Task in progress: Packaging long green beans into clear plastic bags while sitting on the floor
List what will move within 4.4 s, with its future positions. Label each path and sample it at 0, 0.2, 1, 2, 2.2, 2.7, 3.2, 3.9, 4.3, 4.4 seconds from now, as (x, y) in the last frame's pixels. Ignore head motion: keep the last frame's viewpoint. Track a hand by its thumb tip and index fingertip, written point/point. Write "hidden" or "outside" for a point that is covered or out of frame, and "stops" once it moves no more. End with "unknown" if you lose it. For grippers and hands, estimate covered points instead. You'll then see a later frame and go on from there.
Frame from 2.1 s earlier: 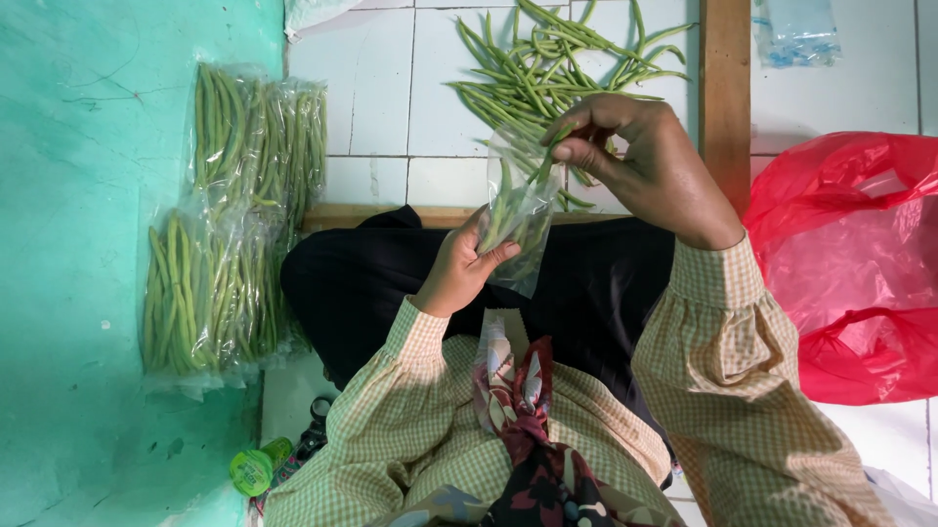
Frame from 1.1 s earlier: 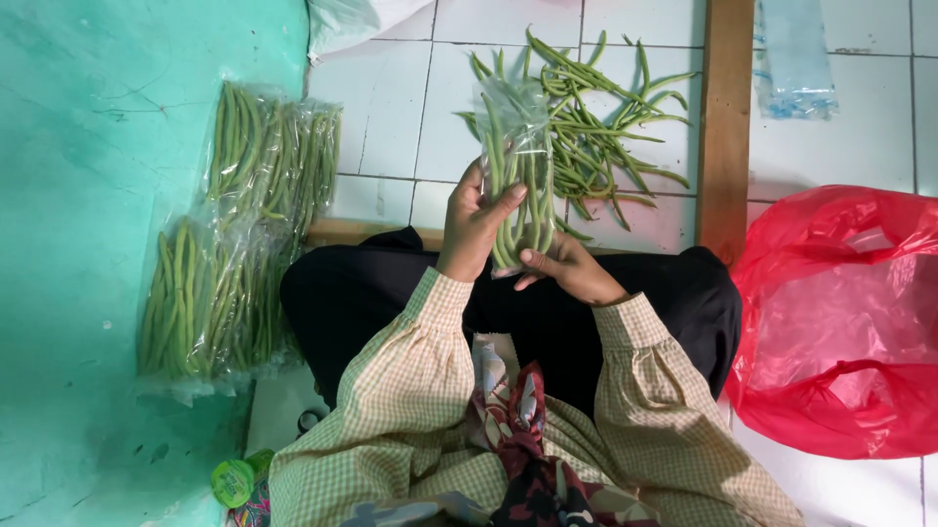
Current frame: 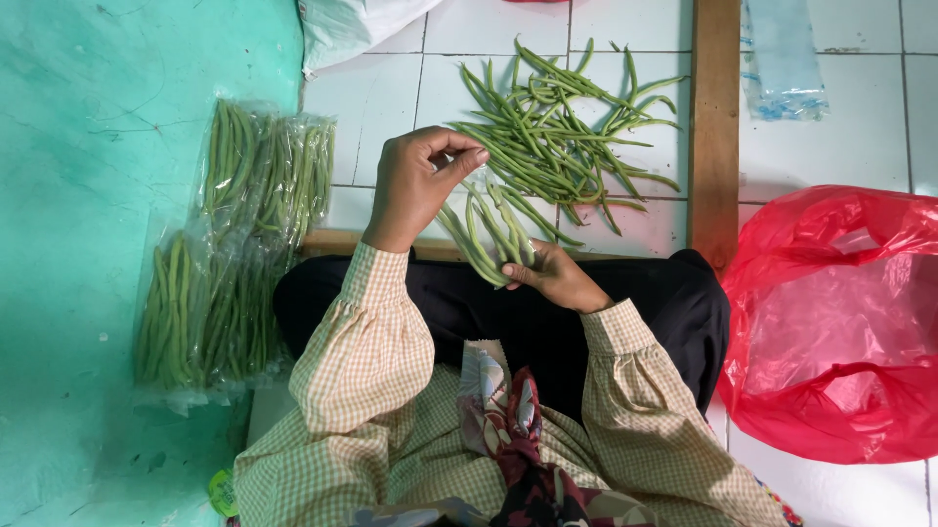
clear plastic bag filled with green beans: (485, 224) (489, 221) (481, 175) (542, 250) (542, 257) (556, 249) (568, 227) (537, 252) (446, 298) (382, 310)
left hand: (489, 151)/(485, 148) (480, 131)/(476, 129) (497, 205)/(493, 175) (545, 282)/(547, 267) (547, 283)/(551, 267) (550, 288)/(548, 274) (539, 263)/(533, 261) (516, 283)/(510, 269) (436, 328)/(418, 289) (384, 349)/(361, 310)
right hand: (503, 269)/(497, 260) (507, 264)/(500, 259) (544, 232)/(536, 204) (561, 215)/(547, 229) (517, 248)/(527, 237) (527, 230)/(541, 225) (532, 236)/(546, 226) (574, 219)/(574, 222) (493, 252)/(503, 252) (432, 256)/(446, 251)

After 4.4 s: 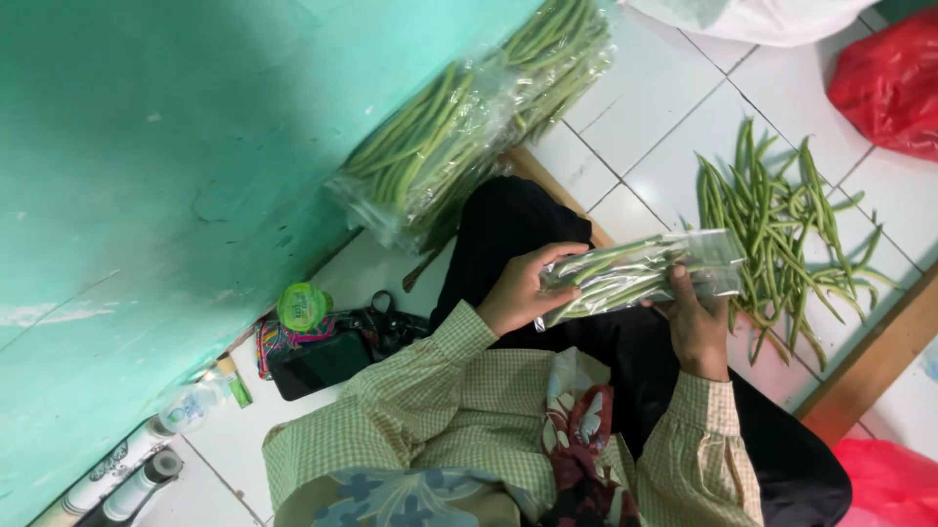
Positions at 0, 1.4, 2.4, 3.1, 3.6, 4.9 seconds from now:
clear plastic bag filled with green beans: (638, 275) (426, 128) (423, 136) stops
left hand: (583, 297)/(587, 251) (453, 198)/(428, 139) (631, 347)/(644, 314) (768, 430)/(798, 387) outside outside/(926, 500)
right hand: (682, 260)/(680, 261) (484, 182)/(473, 133) (737, 350)/(744, 333) (890, 453)/(916, 454) outside outside

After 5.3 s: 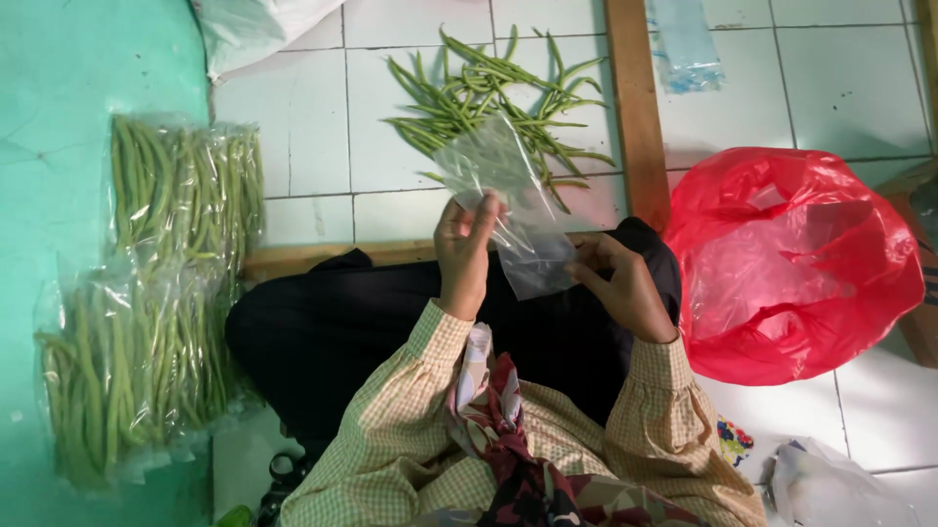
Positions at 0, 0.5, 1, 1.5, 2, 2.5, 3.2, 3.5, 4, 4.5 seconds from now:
clear plastic bag: (506, 208) (436, 227) (410, 235) (472, 255) (455, 267) (372, 234) (380, 233) (383, 231) (425, 233) (459, 217)
long green bean: hidden hidden hidden hidden hidden hidden hidden (469, 134) (509, 126) (616, 72)
left hand: (493, 198)/(487, 203) (388, 209)/(391, 201) (342, 223)/(351, 216) (468, 251)/(465, 252) (467, 273)/(468, 272) (350, 238)/(346, 233) (358, 237)/(357, 231) (358, 238)/(359, 232) (398, 231)/(396, 222) (435, 213)/(432, 204)
right hand: (561, 268)/(568, 256) (476, 284)/(478, 277) (480, 283)/(488, 260) (484, 274)/(493, 251) (498, 276)/(496, 269) (472, 181)/(471, 158) (459, 190)/(464, 173) (474, 161)/(475, 165) (522, 152)/(518, 161) (590, 128)/(573, 121)

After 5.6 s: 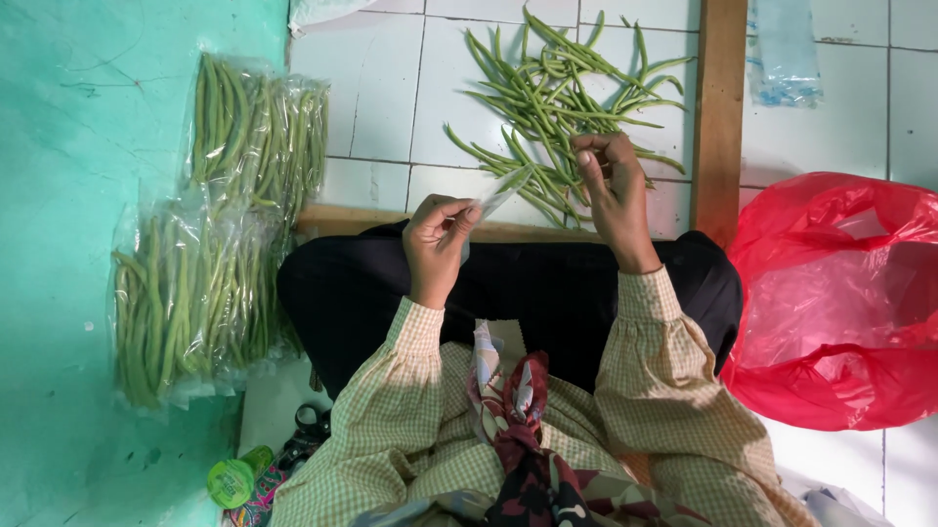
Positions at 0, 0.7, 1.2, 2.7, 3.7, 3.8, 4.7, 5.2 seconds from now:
clear plastic bag: (495, 198) (463, 204) (464, 209) (483, 223) (473, 218) (477, 220) (505, 237) (505, 235)
long green bean: hidden hidden (597, 139) (679, 170) (627, 172) (617, 174) (613, 213) (531, 221)
left hand: (479, 208)/(477, 201) (443, 213)/(442, 207) (442, 215)/(442, 208) (466, 226)/(467, 219) (454, 221)/(454, 215) (454, 221)/(453, 217) (482, 229)/(483, 222) (480, 232)/(480, 226)
right hand: (584, 149)/(577, 137) (528, 186)/(528, 165) (583, 139)/(587, 126) (671, 168)/(677, 156) (638, 172)/(630, 157) (616, 195)/(607, 185) (579, 211)/(570, 200) (527, 220)/(530, 209)

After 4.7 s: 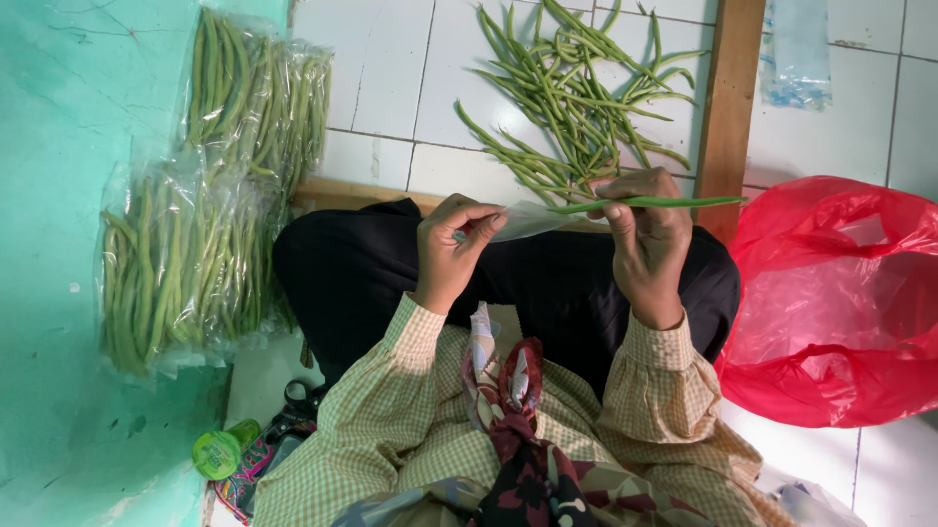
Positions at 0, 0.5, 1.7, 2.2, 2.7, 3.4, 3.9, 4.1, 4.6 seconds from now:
clear plastic bag: (528, 221) (527, 219) (474, 187) (481, 200) (496, 209) (516, 227) (515, 224) (513, 240) (517, 228)
long green bean: (645, 202) (556, 206) hidden hidden hidden hidden hidden hidden hidden
long green bean: hidden hidden hidden (589, 167) (623, 202) (619, 215) (632, 214) (603, 227) (550, 222)
left hand: (504, 212)/(505, 204) (502, 214)/(502, 208) (444, 201)/(442, 193) (450, 202)/(447, 194) (465, 205)/(464, 197) (490, 218)/(488, 208) (492, 215)/(491, 206) (518, 224)/(519, 220) (500, 219)/(499, 214)
right hand: (611, 198)/(601, 187) (553, 205)/(556, 194) (570, 193)/(568, 192) (588, 164)/(582, 153) (612, 196)/(600, 179) (573, 207)/(568, 195) (565, 221)/(560, 214) (537, 234)/(534, 223) (550, 225)/(548, 217)

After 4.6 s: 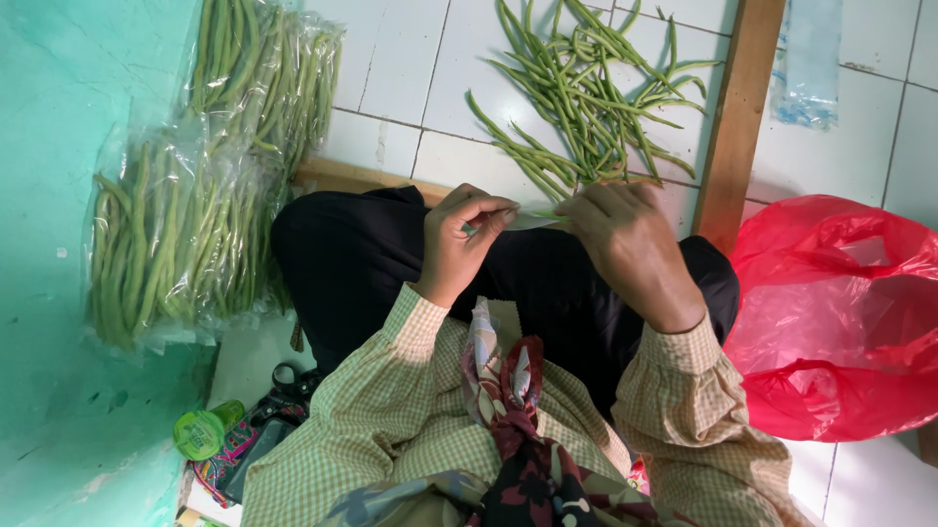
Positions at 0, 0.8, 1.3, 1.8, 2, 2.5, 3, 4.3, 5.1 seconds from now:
clear plastic bag: (531, 220) (489, 176) (495, 183) (502, 187) (514, 195) (523, 205) (519, 208) (457, 157) (484, 182)
long green bean: hidden hidden hidden (648, 145) (697, 168) (662, 173) (553, 210) hidden hidden
long green bean: hidden hidden hidden hidden hidden hidden hidden (546, 146) (582, 166)
left hand: (514, 210)/(514, 204) (461, 179)/(459, 173) (465, 183)/(462, 175) (476, 186)/(474, 180) (486, 190)/(483, 182) (495, 196)/(494, 188) (486, 194)/(484, 188) (432, 166)/(428, 155) (460, 179)/(456, 169)
right hand: (564, 219)/(563, 211) (554, 189)/(555, 180) (549, 196)/(551, 190) (646, 145)/(642, 139) (698, 170)/(696, 157) (654, 174)/(654, 164) (563, 188)/(565, 178) (571, 168)/(567, 156) (649, 173)/(633, 166)

